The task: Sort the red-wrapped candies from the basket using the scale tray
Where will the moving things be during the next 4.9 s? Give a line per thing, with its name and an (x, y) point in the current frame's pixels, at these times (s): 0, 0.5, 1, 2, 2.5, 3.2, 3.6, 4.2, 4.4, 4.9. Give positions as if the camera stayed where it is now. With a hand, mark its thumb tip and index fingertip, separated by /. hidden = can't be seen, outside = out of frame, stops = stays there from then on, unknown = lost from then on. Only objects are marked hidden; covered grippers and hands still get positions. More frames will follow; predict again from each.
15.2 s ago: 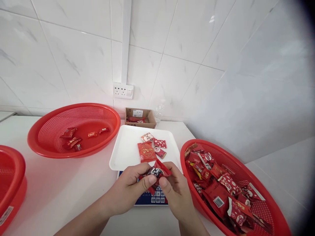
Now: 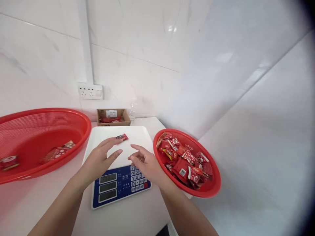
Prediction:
small dark red candy: hidden hidden hidden hidden hidden (141, 143) (132, 147) stops
large red packet with barcode: (181, 170) (181, 170) (181, 170) (181, 170) (181, 170) (181, 170) (181, 170) (181, 170) (171, 165) (179, 151)
left hand: (122, 149)/(123, 141) (115, 146)/(115, 140) (115, 149)/(116, 143) (117, 150)/(117, 144) (117, 151)/(118, 144) (117, 154)/(120, 146) (118, 158)/(120, 147) (121, 160)/(123, 147) stops
right hand: (132, 155)/(131, 144) (165, 157)/(164, 148) (161, 159)/(159, 157) (169, 157)/(165, 155) (159, 161)/(159, 161) (136, 146)/(134, 140) (136, 150)/(133, 137) (177, 178)/(173, 162) (176, 173)/(170, 161) (178, 151)/(176, 153)

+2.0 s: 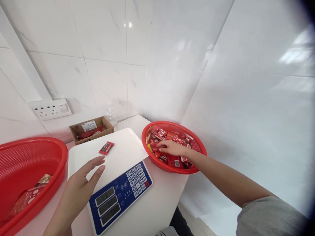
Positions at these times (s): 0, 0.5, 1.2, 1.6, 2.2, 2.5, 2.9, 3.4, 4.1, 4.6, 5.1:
small dark red candy: hidden hidden (127, 147) (120, 157) stops
large red packet with barcode: (174, 161) (174, 161) (174, 161) (174, 161) (174, 161) (161, 158) (164, 142) (125, 140) (114, 146) (119, 148) (119, 148)
left hand: (104, 165)/(103, 158) (104, 166)/(103, 158) (106, 170)/(107, 159) (108, 172)/(108, 160) (113, 173)/(111, 159) (111, 173)/(110, 159) (111, 175)/(111, 159) (111, 176)/(111, 161) (111, 176)/(110, 159) (103, 167)/(97, 153) (106, 172)/(105, 157)
right hand: (159, 149)/(156, 149) (153, 157)/(153, 156) (124, 152)/(120, 147) (125, 157)/(119, 144) (172, 165)/(164, 153) (170, 161)/(162, 153) (165, 141)/(165, 143) (130, 142)/(131, 143) (116, 156)/(114, 150) (101, 169)/(97, 161) (150, 156)/(144, 147)

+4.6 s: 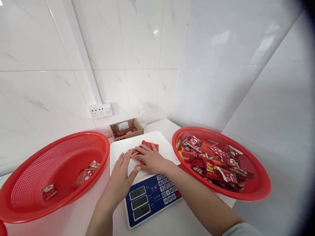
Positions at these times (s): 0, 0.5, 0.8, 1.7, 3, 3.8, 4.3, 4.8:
left hand: (137, 164)/(132, 150) (139, 169)/(138, 155) (140, 168)/(138, 154) (141, 168)/(137, 154) (141, 170)/(139, 156) (142, 172)/(141, 158) stops
right hand: (135, 165)/(131, 157) (183, 163)/(176, 153) (216, 180)/(206, 173) unknown

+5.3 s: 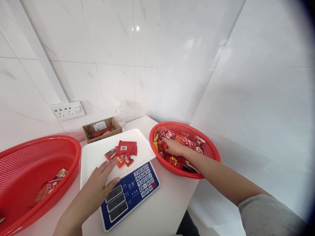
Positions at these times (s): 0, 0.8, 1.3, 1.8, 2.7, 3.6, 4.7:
small orange-red candy with gold lettering: hidden hidden (162, 146) (135, 170) (116, 167) (124, 158) (124, 160)
left hand: (117, 175)/(118, 162) (118, 176)/(120, 162) (118, 175)/(120, 160) (127, 175)/(130, 168) (116, 164)/(116, 180) (123, 154)/(125, 165) (116, 156)/(119, 174)
right hand: (164, 151)/(162, 146) (164, 162)/(156, 158) (162, 148)/(161, 147) (133, 171)/(132, 171) (114, 176)/(121, 181) (126, 145)/(134, 157) (130, 148)/(131, 166)

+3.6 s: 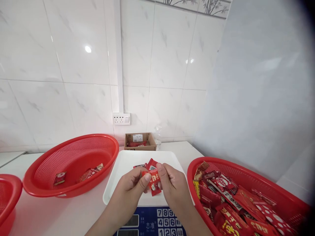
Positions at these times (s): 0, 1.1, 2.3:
small orange-red candy with gold lettering: (151, 176) (151, 179) (146, 190)
left hand: (152, 171)/(149, 186) (144, 168)/(141, 193) (160, 190)/(154, 203)
right hand: (158, 162)/(163, 182) (161, 167)/(157, 193) (155, 177)/(163, 201)

